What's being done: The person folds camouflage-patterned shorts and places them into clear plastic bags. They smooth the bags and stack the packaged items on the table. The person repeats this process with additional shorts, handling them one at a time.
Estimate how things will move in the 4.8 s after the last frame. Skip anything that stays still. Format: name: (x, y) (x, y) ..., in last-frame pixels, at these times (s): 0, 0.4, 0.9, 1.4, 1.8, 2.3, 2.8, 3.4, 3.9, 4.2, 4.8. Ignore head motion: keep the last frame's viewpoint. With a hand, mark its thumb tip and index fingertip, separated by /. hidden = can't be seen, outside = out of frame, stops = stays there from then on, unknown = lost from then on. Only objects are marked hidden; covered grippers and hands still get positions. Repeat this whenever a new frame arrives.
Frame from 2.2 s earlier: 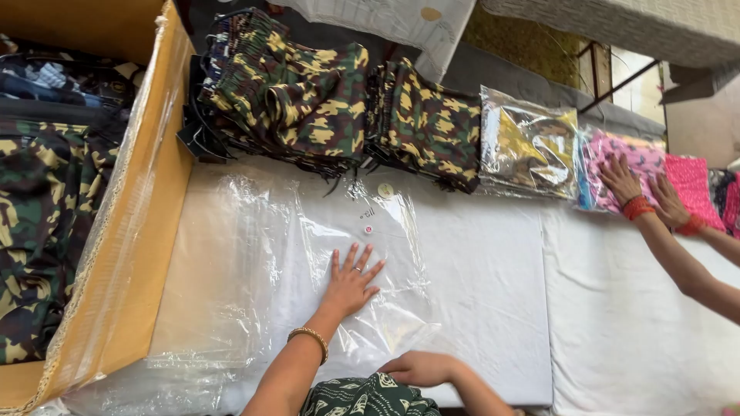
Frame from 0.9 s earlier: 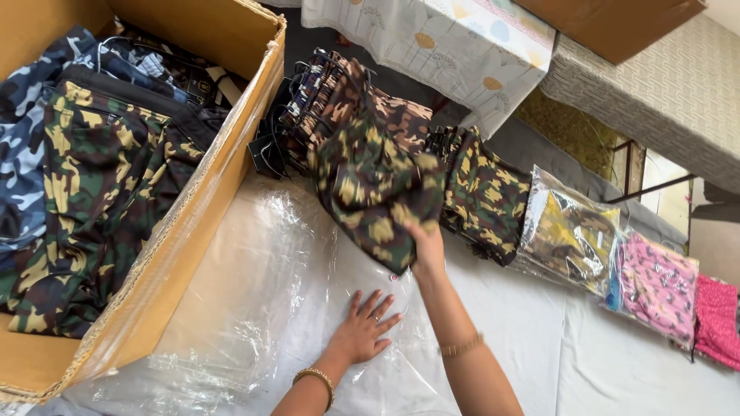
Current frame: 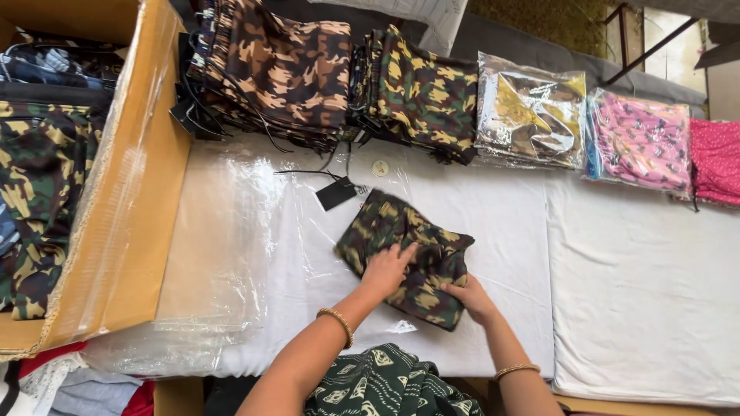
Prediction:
green camouflage shorts: (407, 257) (423, 270) (422, 262) (439, 246) (438, 246) (438, 245) (434, 245) (437, 240) stops
left hand: (403, 278)/(412, 246) (377, 281)/(369, 264) (382, 285)/(360, 273) (345, 234)/(346, 236) (327, 251)/(319, 243) (367, 270)/(368, 266) (353, 286)/(357, 276) (367, 288)/(377, 271) (393, 293)/(399, 277) (385, 310)/(392, 290) (391, 271)/(394, 269)
right hand: (445, 281)/(446, 267) (462, 274)/(464, 255) (456, 249)/(462, 228) (391, 292)/(392, 261) (379, 290)/(386, 262) (385, 256)/(385, 241) (424, 256)/(431, 253) (407, 263)/(406, 246) (409, 266)/(409, 251) (404, 271)/(405, 256) (405, 272)/(405, 257)

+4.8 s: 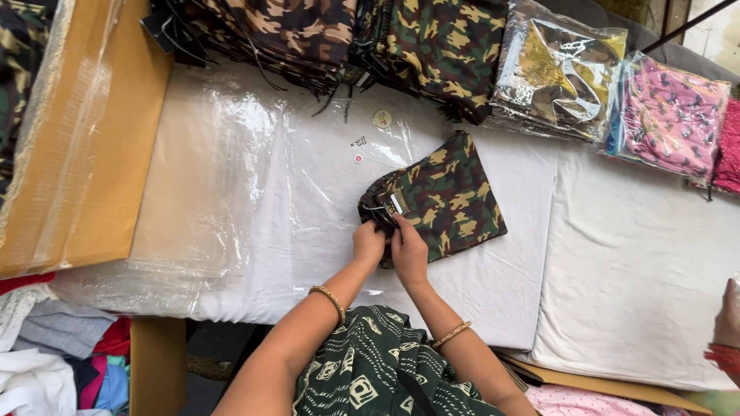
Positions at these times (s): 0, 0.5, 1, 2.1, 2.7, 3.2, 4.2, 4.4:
green camouflage shorts: (436, 201) (443, 210) (434, 221) (442, 220) (480, 225) (428, 290) (491, 267) (489, 265)
clear plastic bag with stickers: (349, 194) (349, 194) (349, 194) (349, 194) (366, 175) (363, 192) (366, 194) (372, 193)
left hand: (382, 228)/(386, 226) (379, 209)/(374, 189) (379, 240)/(365, 228) (418, 294)/(419, 257) (376, 251)/(397, 231) (378, 255)/(385, 248) (384, 252)/(381, 246) (390, 290)/(398, 262)
right hand: (397, 231)/(399, 215) (384, 258)/(396, 231) (451, 252)/(470, 247) (427, 229)/(438, 220) (488, 253)/(493, 230) (450, 310)/(435, 296) (509, 303)/(505, 280) (508, 300)/(505, 278)

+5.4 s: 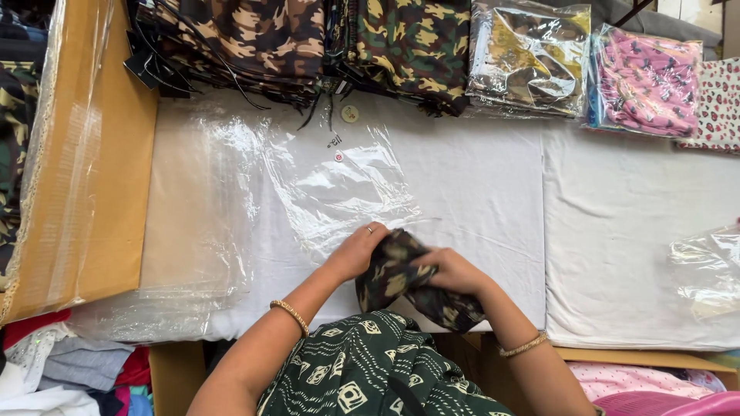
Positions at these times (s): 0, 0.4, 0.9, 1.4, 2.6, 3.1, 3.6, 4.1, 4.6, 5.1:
green camouflage shorts: (405, 281) (381, 256) (383, 223) (380, 197) (381, 203) (383, 196) (375, 187) stops
clear plastic bag with stickers: (341, 188) (358, 190) (371, 204) (381, 203) (383, 202) (384, 198) (378, 201) stops
left hand: (369, 247)/(386, 234) (406, 269)/(442, 241) (430, 285)/(458, 259) (442, 294)/(466, 278) (439, 294)/(461, 275) (422, 288)/(436, 269) (359, 270)/(352, 259) (361, 268)/(358, 260) (353, 264)/(352, 253) (336, 271)/(333, 260)
right hand: (432, 283)/(411, 271) (402, 266)/(400, 245) (410, 248)/(412, 240) (394, 230)/(398, 215) (394, 175)/(410, 155) (388, 234)/(385, 207) (389, 236)/(385, 209) (372, 206)/(369, 181) (317, 169)/(317, 146) (393, 257)/(390, 225)

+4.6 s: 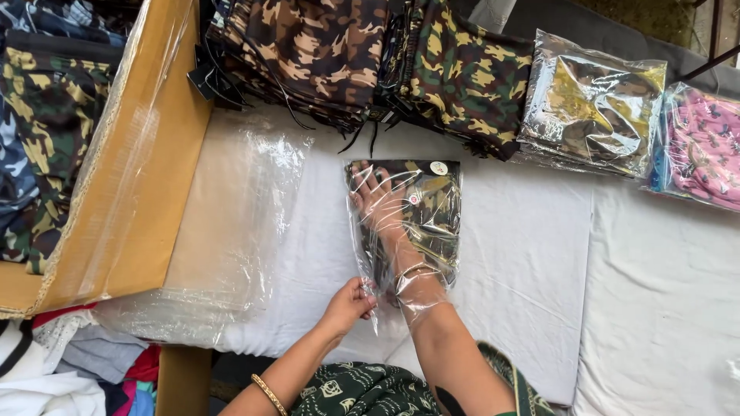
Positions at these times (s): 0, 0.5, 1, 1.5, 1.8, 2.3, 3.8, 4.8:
green camouflage shorts: (410, 222) (408, 224) (408, 227) (404, 230) (403, 230) (390, 236) (423, 216) (419, 218)
clear plastic bag with stickers: (407, 237) (407, 241) (407, 246) (402, 249) (403, 247) (388, 250) (422, 233) (421, 222)
left hand: (373, 299)/(375, 287) (355, 301)/(354, 288) (363, 285)/(358, 281) (372, 280)/(359, 278) (376, 285)/(360, 278) (371, 283)/(373, 264) (334, 264)/(353, 236) (354, 244)/(348, 250)
right hand: (353, 196)/(356, 173) (415, 297)/(417, 264) (414, 307)/(423, 292) (398, 317)/(396, 296) (392, 344)/(404, 309) (386, 279)/(392, 254) (481, 308)/(485, 298) (456, 279)/(454, 291)

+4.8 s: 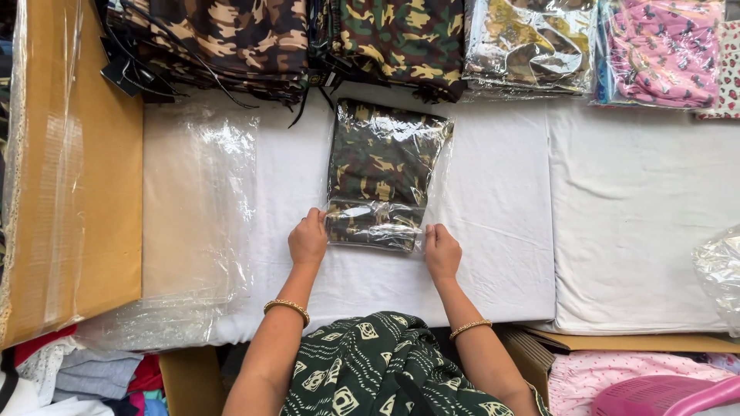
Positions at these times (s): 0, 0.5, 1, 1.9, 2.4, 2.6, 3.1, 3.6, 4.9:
green camouflage shorts: (382, 173) (388, 179) (382, 169) (407, 216) (405, 218) (462, 184) (543, 19) (527, 22) (528, 42)
clear plastic bag with stickers: (384, 177) (389, 181) (383, 173) (406, 213) (405, 218) (462, 180) (544, 17) (527, 20) (529, 38)
left hand: (323, 212)/(319, 220) (363, 246)/(386, 223) (359, 233)/(374, 212) (351, 225)/(356, 210) (355, 232)/(352, 225) (400, 196)/(398, 180) (493, 25)/outside (516, 11)/outside (302, 205)/(284, 180)
right hand: (430, 226)/(430, 238) (432, 226)/(434, 236) (389, 220)/(389, 194) (473, 235)/(464, 220) (463, 246)/(467, 229) (523, 216)/(531, 200) (606, 48)/(619, 28) (567, 14)/outside (407, 254)/(407, 229)

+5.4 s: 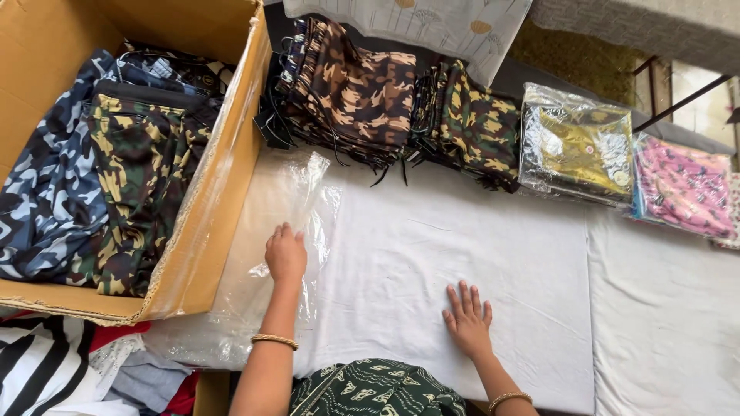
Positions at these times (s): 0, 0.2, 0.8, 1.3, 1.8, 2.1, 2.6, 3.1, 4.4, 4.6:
plain clear plastic bag: (289, 237) (287, 254) (333, 255) (396, 279) (462, 267) (429, 240) (421, 247) (437, 235) (416, 263) (414, 259)
left hand: (299, 233)/(287, 223) (284, 241)/(261, 229) (371, 270)/(363, 255) (396, 319)/(423, 289) (402, 320)/(424, 297) (414, 330)/(423, 297) (405, 290)/(405, 290) (422, 292)/(434, 284) (447, 331)/(443, 315) (442, 272)/(440, 239)
right hand: (445, 311)/(449, 287) (445, 317)/(450, 292) (439, 293)/(438, 280) (418, 295)/(455, 251) (492, 292)/(514, 286) (429, 301)/(433, 284) (437, 305)/(432, 295) (429, 292)/(428, 271) (390, 300)/(403, 272) (391, 292)/(396, 269)

